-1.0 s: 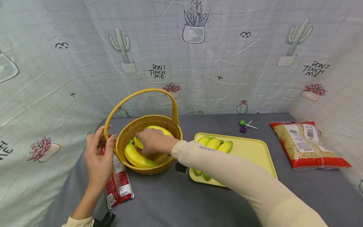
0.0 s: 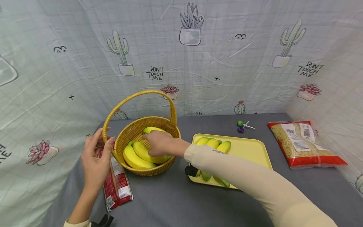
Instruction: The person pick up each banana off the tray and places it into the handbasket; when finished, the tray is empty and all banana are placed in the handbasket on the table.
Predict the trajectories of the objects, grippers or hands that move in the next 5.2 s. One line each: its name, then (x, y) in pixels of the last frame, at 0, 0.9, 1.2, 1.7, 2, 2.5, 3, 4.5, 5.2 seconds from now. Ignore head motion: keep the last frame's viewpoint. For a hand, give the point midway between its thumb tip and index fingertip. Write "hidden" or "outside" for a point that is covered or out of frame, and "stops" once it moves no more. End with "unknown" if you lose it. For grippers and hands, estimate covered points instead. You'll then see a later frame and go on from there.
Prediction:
yellow banana: (222, 149) (222, 149) (222, 149) (222, 149) (222, 149) (218, 161) (224, 161) (229, 149) (217, 140)
right hand: (144, 146) (178, 137) (194, 138) (211, 146) (217, 147) (221, 160) (225, 159) (229, 150) (218, 142)

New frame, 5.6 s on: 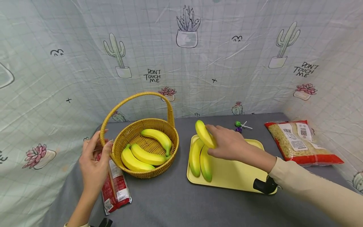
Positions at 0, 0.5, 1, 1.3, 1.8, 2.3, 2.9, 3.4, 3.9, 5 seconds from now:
yellow banana: (205, 136) (192, 133) (175, 133) (165, 133) (153, 132) (144, 135) (148, 146) (151, 146) stops
right hand: (207, 138) (194, 136) (177, 135) (167, 135) (155, 134) (144, 136) (140, 137) (149, 133) (159, 134) (194, 144)

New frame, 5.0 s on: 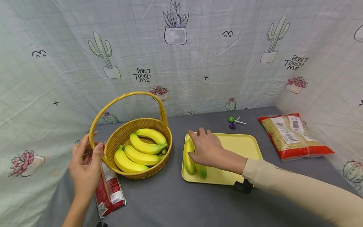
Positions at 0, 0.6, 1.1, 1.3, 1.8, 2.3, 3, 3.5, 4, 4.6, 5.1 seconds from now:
yellow banana: (201, 168) (199, 157) (207, 151) (208, 150) (208, 147) (212, 146) (210, 145) (205, 142) (195, 137) (184, 135) (168, 135)
right hand: (187, 143) (197, 150) (210, 150) (211, 151) (211, 150) (214, 149) (213, 148) (208, 144) (200, 141) (189, 139) (174, 138)

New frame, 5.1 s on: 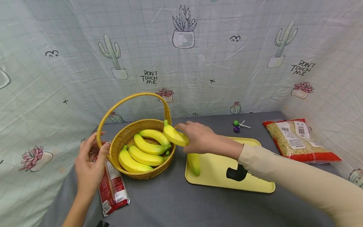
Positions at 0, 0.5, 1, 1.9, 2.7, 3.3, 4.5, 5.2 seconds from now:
yellow banana: (175, 137) (161, 139) (150, 139) (136, 157) (142, 160) stops
yellow banana: (193, 160) (193, 160) (193, 160) (193, 160) (193, 160) (193, 160) (193, 160) (199, 150)
right hand: (179, 140) (164, 142) (151, 141) (138, 158) (163, 140) (182, 139) (193, 146) (203, 152)

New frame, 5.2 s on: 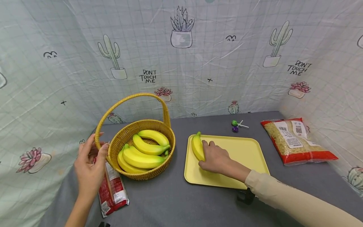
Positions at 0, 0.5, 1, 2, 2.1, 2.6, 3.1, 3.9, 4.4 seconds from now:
yellow banana: (198, 149) (199, 149) (199, 149) (190, 138) (189, 138) (179, 137) (166, 138) (150, 136) (144, 138)
right hand: (202, 152) (202, 151) (203, 153) (195, 142) (194, 141) (184, 141) (173, 142) (152, 138) (146, 138)

